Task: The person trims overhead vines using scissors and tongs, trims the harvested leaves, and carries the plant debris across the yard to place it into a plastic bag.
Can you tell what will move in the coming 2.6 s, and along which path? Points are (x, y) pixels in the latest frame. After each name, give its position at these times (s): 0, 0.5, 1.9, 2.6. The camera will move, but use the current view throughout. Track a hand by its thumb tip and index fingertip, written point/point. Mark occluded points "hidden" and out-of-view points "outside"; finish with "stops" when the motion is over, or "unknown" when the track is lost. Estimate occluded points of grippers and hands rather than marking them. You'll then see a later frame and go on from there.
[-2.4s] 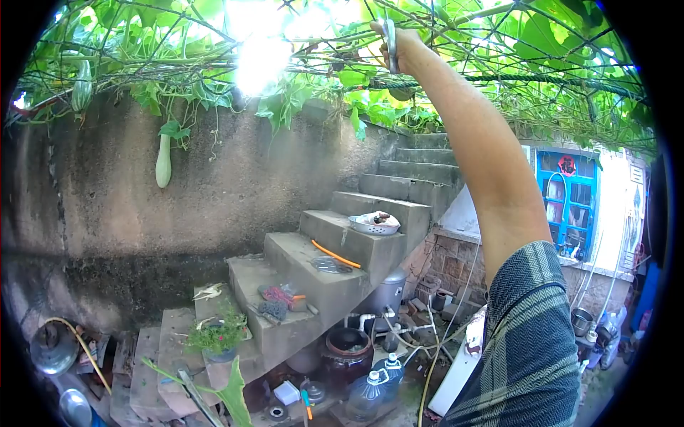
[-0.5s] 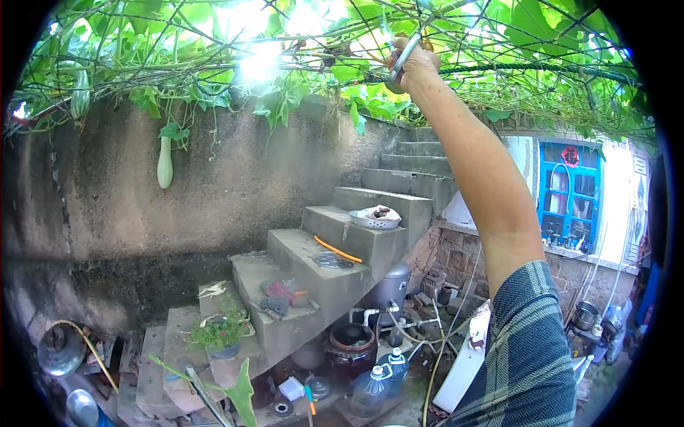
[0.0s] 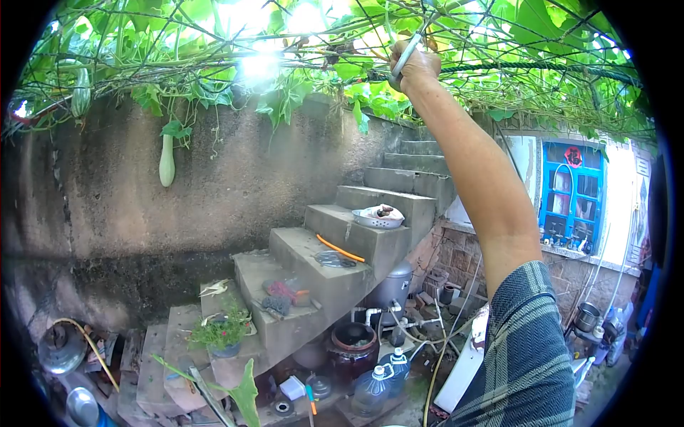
grey-handled scissors: hidden hidden (257, 409) (319, 302)
long metal tongs: hidden hidden outside (203, 416)
bunch of green vine leaves: hidden hidden (228, 383) (223, 404)

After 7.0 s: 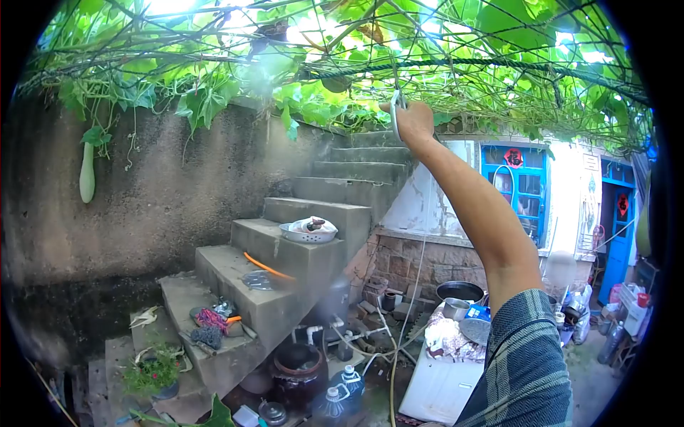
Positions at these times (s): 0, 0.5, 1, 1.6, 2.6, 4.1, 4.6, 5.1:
grey-handled scissors: hidden hidden hidden outside hidden hidden (411, 408) (417, 191)
long metal tongs: hidden hidden hidden outside (72, 390) (176, 292) (245, 323) (222, 308)
bunch of green vine leaves: hidden hidden hidden (169, 425) (56, 375) hidden hidden hidden

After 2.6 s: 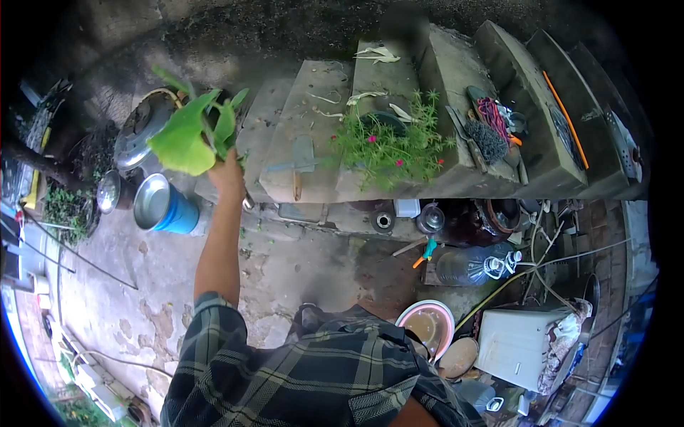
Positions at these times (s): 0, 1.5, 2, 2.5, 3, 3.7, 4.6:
long metal tongs: (219, 149) hidden (613, 299) (606, 225) (600, 231) (610, 291) (612, 244)
left hand: (235, 150)/(227, 150) (579, 348)/(577, 342) (555, 360)/(565, 343) (562, 289)/(561, 282) (561, 291)/(564, 260) (568, 343)/(576, 329) (576, 295)/(578, 286)
right hand: (422, 361)/(427, 367) (466, 398)/(469, 395) (516, 394)/(508, 397) unknown

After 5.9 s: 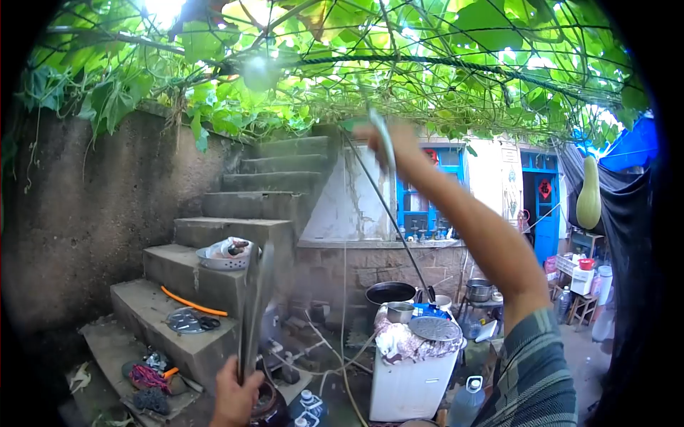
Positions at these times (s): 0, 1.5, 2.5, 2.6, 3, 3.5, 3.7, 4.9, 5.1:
grey-handled scissors: (377, 128) (389, 398) (379, 401) (378, 402) (370, 396) (367, 391) stops
long metal tongs: (252, 310) outside outside outside outside outside outside outside outside
left hand: (262, 374)/(256, 359) (292, 5)/(277, 13) (290, 8)/(270, 25) (285, 17)/(267, 32) outside/(263, 7) outside outside/(281, 2) (277, 5)/(245, 12) (274, 6)/(253, 18)
right hand: (359, 136)/(365, 145) (378, 406)/(380, 409) (366, 407)/(369, 410) (365, 409)/(369, 412) (359, 405)/(362, 410) (355, 391)/(357, 401) (353, 394)/(355, 402) (357, 390)/(351, 391) (362, 391)/(354, 392)

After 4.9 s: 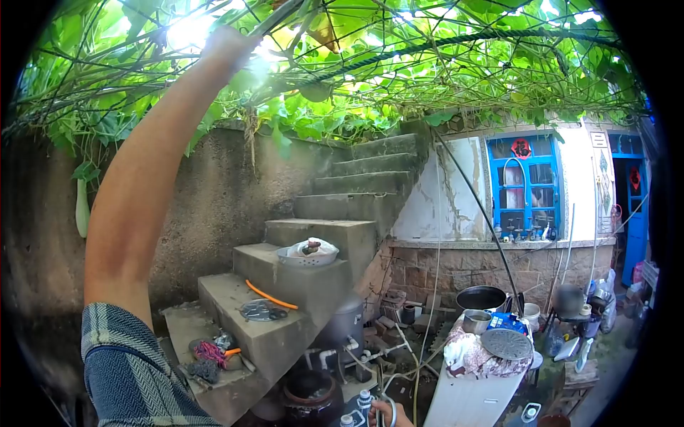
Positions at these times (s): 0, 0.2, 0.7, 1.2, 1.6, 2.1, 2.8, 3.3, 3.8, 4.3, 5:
grey-handled scissors: (384, 399) (386, 401) (389, 404) (387, 409) (377, 409) (363, 407) (383, 404) (389, 401) (380, 398) (388, 398) (337, 411)
long metal tongs: (278, 18) (271, 21) (265, 48) (258, 35) (266, 39) (263, 39) (295, 31) (302, 28) (266, 34) (261, 31) (172, 132)
left hand: (262, 38)/(242, 51) (251, 45)/(239, 61) (232, 87)/(216, 95) (229, 68)/(208, 73) (239, 69)/(210, 71) (233, 59)/(220, 61) (268, 53)/(265, 49) (274, 37)/(266, 42) (238, 43)/(224, 58) (236, 48)/(218, 58) (141, 162)/(133, 181)
right hand: (376, 397)/(372, 396) (379, 399)/(375, 399) (384, 400)/(380, 403) (380, 405)/(375, 407) (370, 404)/(367, 400) (356, 402)/(351, 402) (376, 402)/(374, 412) (383, 396)/(381, 392) (373, 393)/(371, 391) (380, 393)/(375, 392) (329, 402)/(329, 413)

